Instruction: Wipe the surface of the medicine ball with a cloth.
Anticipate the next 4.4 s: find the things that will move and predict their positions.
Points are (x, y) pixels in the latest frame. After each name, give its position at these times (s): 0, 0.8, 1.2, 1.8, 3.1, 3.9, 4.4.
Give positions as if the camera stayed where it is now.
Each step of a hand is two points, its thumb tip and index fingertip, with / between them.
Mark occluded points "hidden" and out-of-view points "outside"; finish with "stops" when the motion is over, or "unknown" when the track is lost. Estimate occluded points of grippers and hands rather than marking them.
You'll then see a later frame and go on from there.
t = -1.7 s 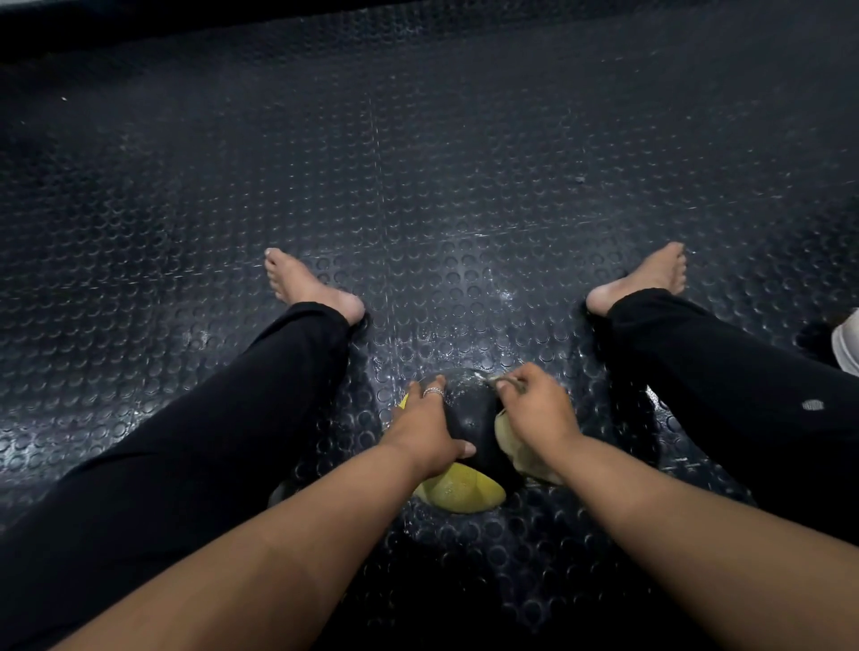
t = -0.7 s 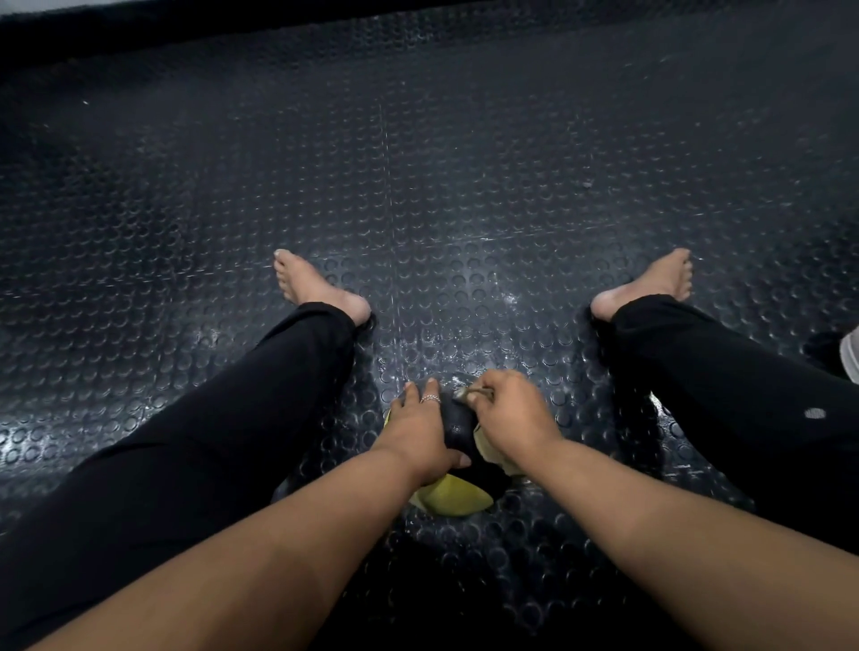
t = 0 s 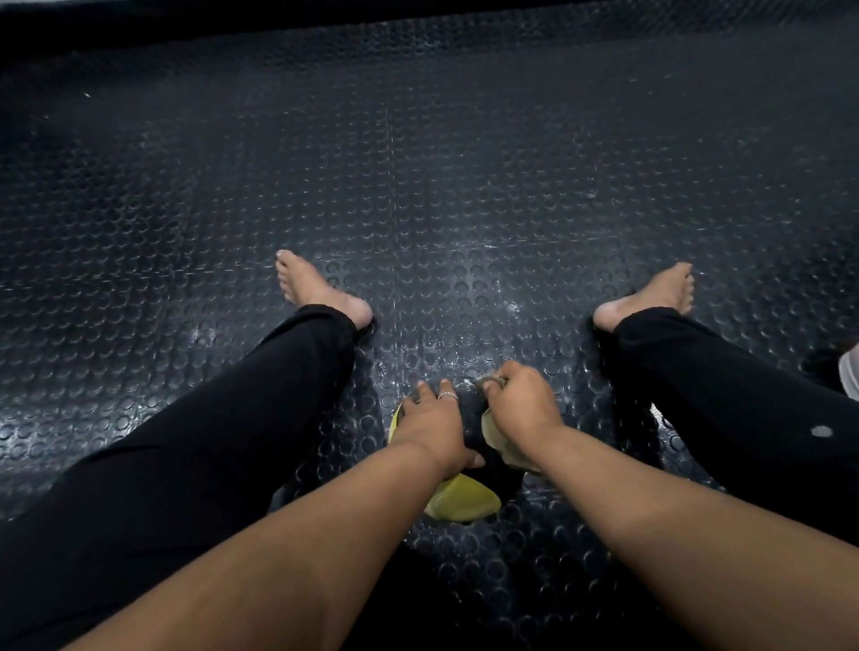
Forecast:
khaki cloth: (499, 438) (500, 457) (489, 471) (532, 428) (508, 461) (508, 430) (520, 437)
left hand: (479, 462)/(440, 375) (476, 469)/(439, 379) (467, 475)/(435, 385) (473, 464)/(437, 375) (456, 480)/(427, 385) (457, 485)/(433, 386) (455, 488)/(450, 387)
right hand: (490, 379)/(491, 383) (487, 396)/(487, 406) (472, 412)/(472, 419) (515, 380)/(520, 383) (489, 397)/(494, 410) (474, 380)/(480, 389) (484, 389)/(490, 396)

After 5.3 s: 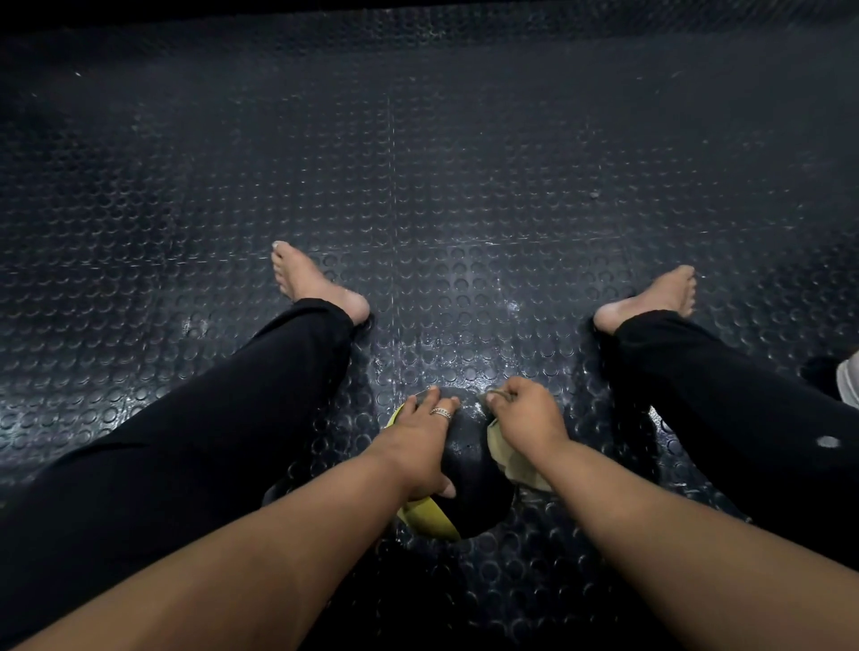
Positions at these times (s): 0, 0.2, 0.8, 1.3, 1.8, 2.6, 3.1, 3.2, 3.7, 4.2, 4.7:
black and yellow medicine ball: (452, 464) (452, 463) (451, 464) (452, 464) (449, 457) (438, 439) (439, 440) (437, 439) (436, 411) (406, 396) (409, 395)
khaki cloth: (510, 458) (522, 492) (512, 477) (507, 472) (547, 520) (513, 490) (538, 548) (539, 552) (502, 451) (449, 424) (460, 413)
left hand: (449, 491)/(453, 388) (449, 490)/(453, 388) (447, 489)/(452, 387) (447, 492)/(453, 389) (440, 450)/(440, 383) (451, 441)/(445, 377) (468, 471)/(463, 376) (462, 473)/(454, 374) (487, 426)/(442, 343) (439, 413)/(402, 328) (446, 404)/(404, 327)
right hand: (489, 391)/(493, 403) (498, 421)/(508, 435) (493, 408)/(504, 426) (493, 407)/(495, 419) (520, 442)/(521, 445) (505, 420)/(507, 412) (518, 473)/(516, 462) (512, 471)/(509, 460) (495, 388)/(495, 379) (445, 368)/(442, 359) (447, 352)/(444, 353)

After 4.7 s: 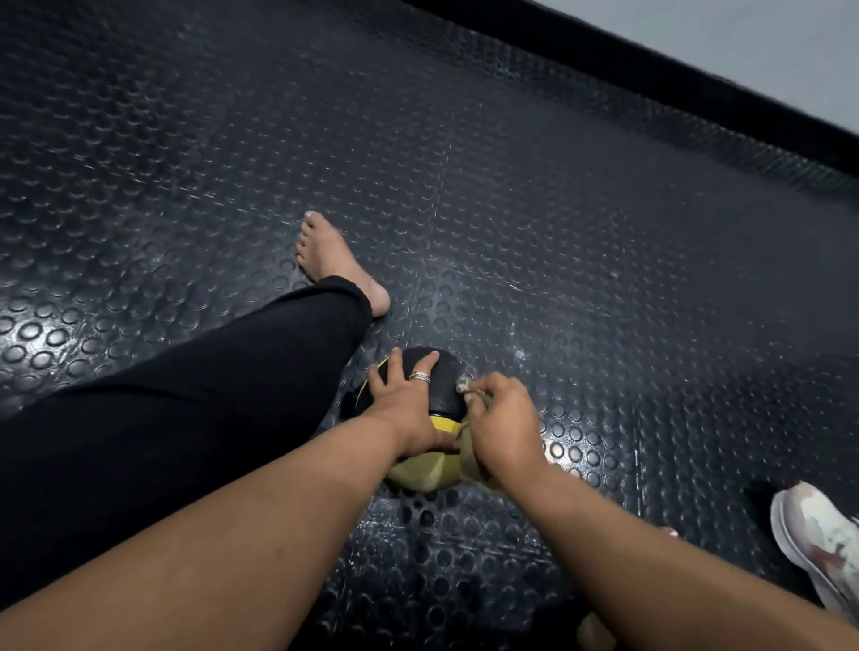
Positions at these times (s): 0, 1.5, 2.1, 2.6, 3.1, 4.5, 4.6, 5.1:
khaki cloth: (471, 454) (474, 445) (479, 456) (486, 444) (499, 456) (474, 432) (478, 429) (489, 426)
left hand: (457, 440)/(432, 348) (460, 460)/(442, 363) (463, 454)/(447, 358) (462, 456)/(446, 358) (464, 458)/(450, 360) (459, 452)/(445, 355) (460, 453)/(447, 355) (465, 457)/(454, 358)
right hand: (475, 388)/(469, 387) (476, 381)/(470, 383) (478, 379)/(474, 381) (484, 382)/(483, 383) (500, 389)/(500, 390) (474, 372)/(468, 369) (474, 370)/(467, 368) (482, 361)/(474, 359)

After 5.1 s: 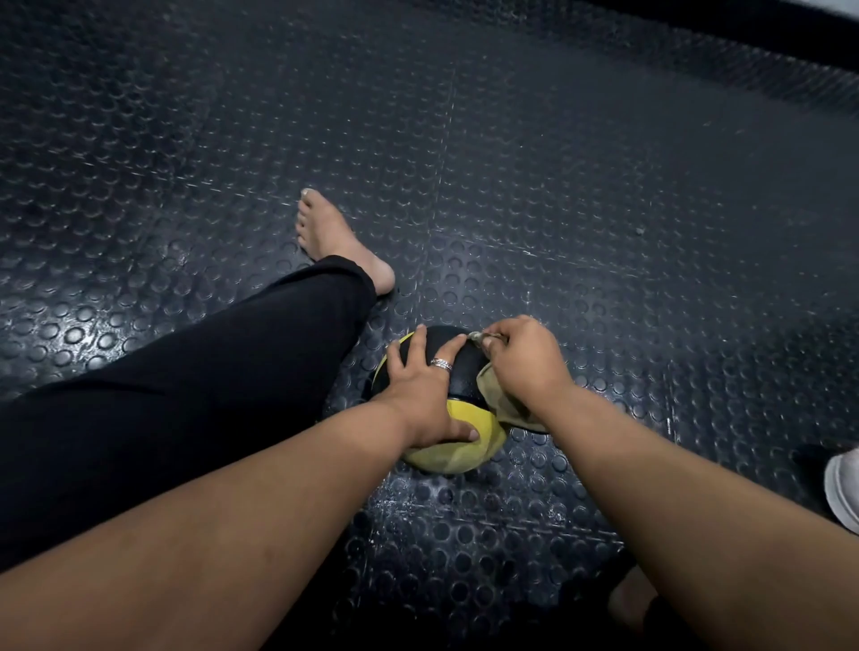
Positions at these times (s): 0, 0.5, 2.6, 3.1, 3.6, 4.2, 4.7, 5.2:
black and yellow medicine ball: (439, 399) (443, 408) hidden hidden (438, 432) (442, 435) stops
khaki cloth: (501, 401) (504, 418) (523, 470) (524, 500) (478, 474) (501, 459) (497, 460) (490, 478)
right hand: (489, 333)/(482, 331) (503, 349)/(498, 351) (521, 402)/(503, 396) (512, 422)/(504, 425) (478, 411)/(471, 409) (494, 395)/(480, 390) (487, 388)/(484, 389) (476, 401)/(469, 403)

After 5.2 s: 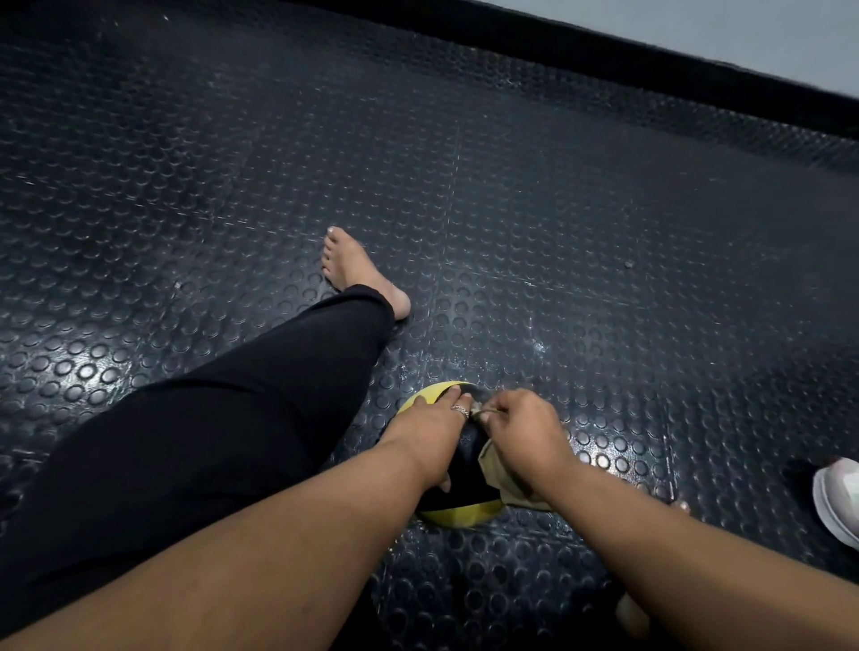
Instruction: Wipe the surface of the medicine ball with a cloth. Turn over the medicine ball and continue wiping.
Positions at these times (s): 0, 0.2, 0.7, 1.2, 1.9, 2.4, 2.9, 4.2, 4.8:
khaki cloth: (505, 478) (515, 460) (510, 477) (507, 467) (513, 474) (515, 462) (521, 465) (512, 459) (531, 500)
left hand: (371, 271)/(333, 244) (360, 262)/(331, 239) (342, 250)/(329, 237) (343, 251)/(330, 234) (323, 220)/(314, 206) (394, 281)/(336, 244) (398, 345)/(397, 295) (452, 481)/(468, 380) (350, 245)/(331, 237)
right hand: (490, 408)/(484, 411) (505, 393)/(504, 396) (497, 408)/(496, 413) (493, 406)/(492, 396) (500, 406)/(501, 413) (506, 397)/(507, 405) (513, 400)/(512, 409) (496, 396)/(499, 404) (512, 438)/(510, 439)

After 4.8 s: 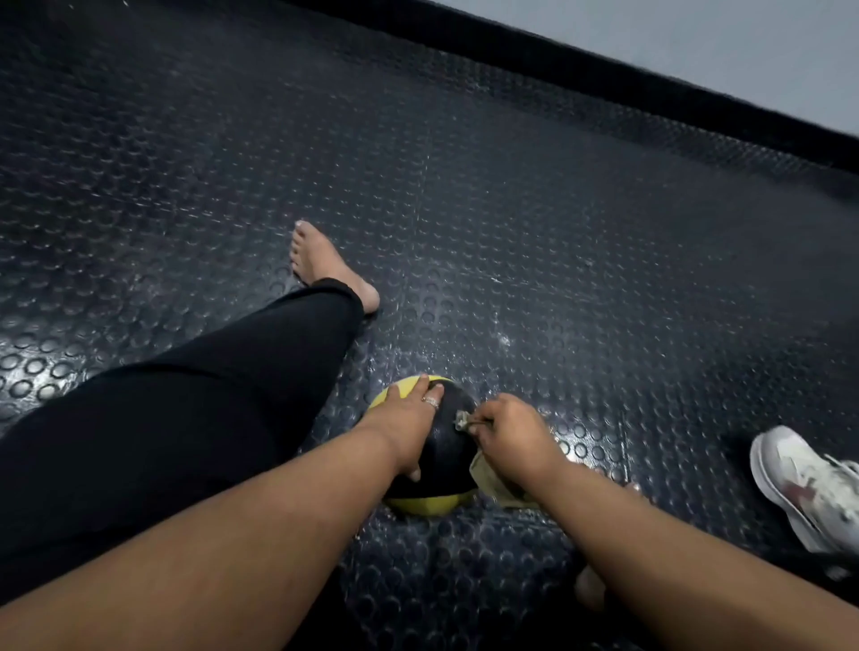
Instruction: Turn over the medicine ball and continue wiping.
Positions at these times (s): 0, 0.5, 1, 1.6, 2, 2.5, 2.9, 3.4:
black and yellow medicine ball: (424, 444) (422, 435) (436, 449) (447, 458) (436, 459) stops
khaki cloth: (491, 479) (472, 479) (515, 489) (513, 476) (483, 479) (476, 479) (467, 485) (528, 467)
left hand: (318, 237)/(298, 229) (437, 444)/(402, 385) (428, 440)/(419, 412) (455, 466)/(442, 403) (431, 469)/(429, 404) (442, 463)/(437, 407) (435, 451)/(426, 397) (420, 460)/(421, 396)
right hand: (473, 422)/(472, 423) (470, 422)/(468, 411) (501, 425)/(491, 418) (504, 411)/(501, 408) (480, 427)/(475, 410) (482, 410)/(482, 414) (471, 416)/(470, 415) (516, 407)/(517, 418)

